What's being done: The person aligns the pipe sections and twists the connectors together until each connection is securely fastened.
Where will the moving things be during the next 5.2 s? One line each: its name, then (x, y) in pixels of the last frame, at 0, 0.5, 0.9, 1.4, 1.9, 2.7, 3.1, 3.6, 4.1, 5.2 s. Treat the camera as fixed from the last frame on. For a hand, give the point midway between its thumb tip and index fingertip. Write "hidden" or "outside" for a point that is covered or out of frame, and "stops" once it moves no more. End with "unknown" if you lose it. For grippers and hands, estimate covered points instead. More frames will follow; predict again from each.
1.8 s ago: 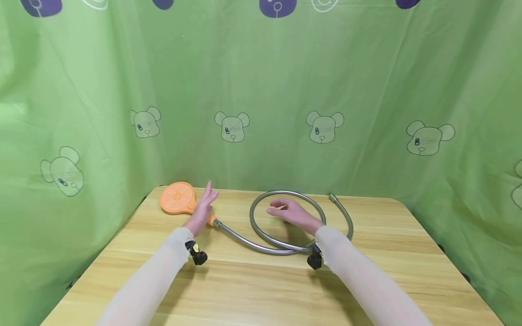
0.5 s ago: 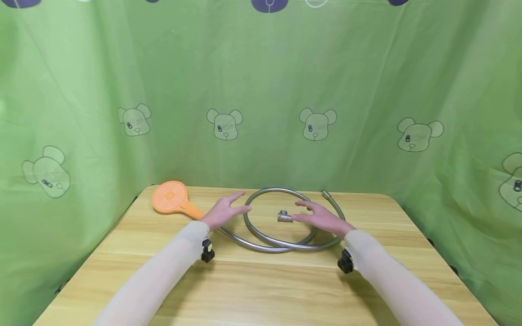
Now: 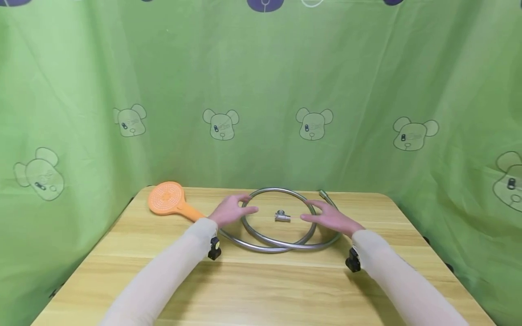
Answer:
metal shower hose with orange shower head: (289, 246) (289, 246) (289, 246) (289, 247) (290, 247) (291, 255) (290, 255) (290, 254) (290, 254) (296, 256)
left hand: (268, 202) (279, 205) (283, 208) (286, 210) (287, 211) (294, 214) (290, 214) (291, 213) (295, 214) (294, 219)
right hand: (316, 207) (328, 206) (336, 207) (344, 209) (348, 212) (352, 220) (348, 215) (348, 214) (349, 216) (353, 216)

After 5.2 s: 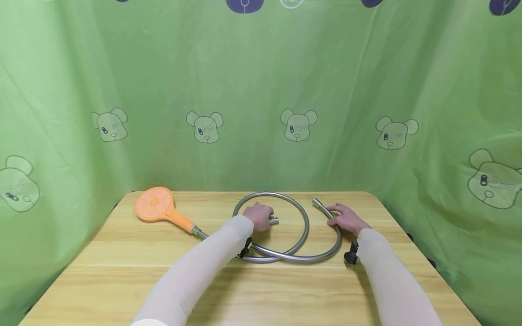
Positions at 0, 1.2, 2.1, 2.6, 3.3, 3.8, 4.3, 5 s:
metal shower hose with orange shower head: (283, 257) (284, 257) (284, 257) (284, 257) (282, 260) (280, 263) (279, 266) (278, 267)
small metal tee connector: (273, 220) (274, 222) (275, 221) (271, 219) (268, 218) (266, 219) stops
right hand: (339, 215) (336, 214) (336, 208) (334, 205) (331, 207) (326, 204) (321, 206) (314, 205)

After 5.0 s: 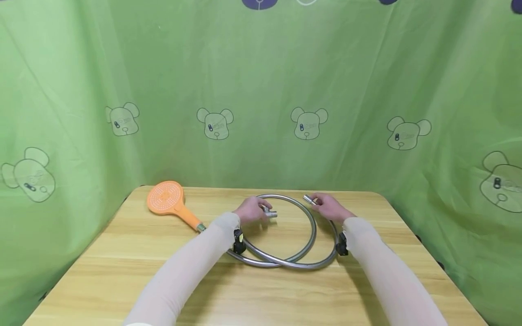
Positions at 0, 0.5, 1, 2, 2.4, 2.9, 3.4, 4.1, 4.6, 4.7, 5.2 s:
metal shower hose with orange shower head: (285, 264) (285, 263) (284, 264) (283, 264) (283, 264) (283, 264) (284, 267) (280, 275) stops
right hand: (322, 203) (312, 202) (306, 204) (299, 210) (298, 210) (297, 211) stops

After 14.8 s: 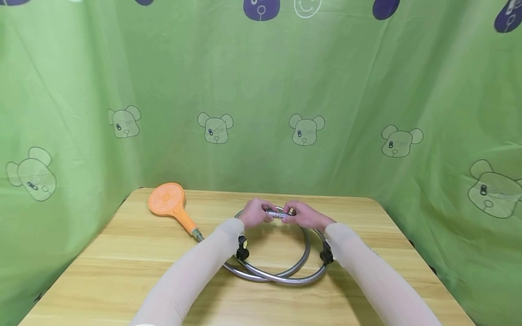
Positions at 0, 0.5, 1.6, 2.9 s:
small metal tee connector: (272, 214) (275, 215) (278, 213) (307, 206)
right hand: (295, 218) (296, 219) (300, 217) (326, 217)

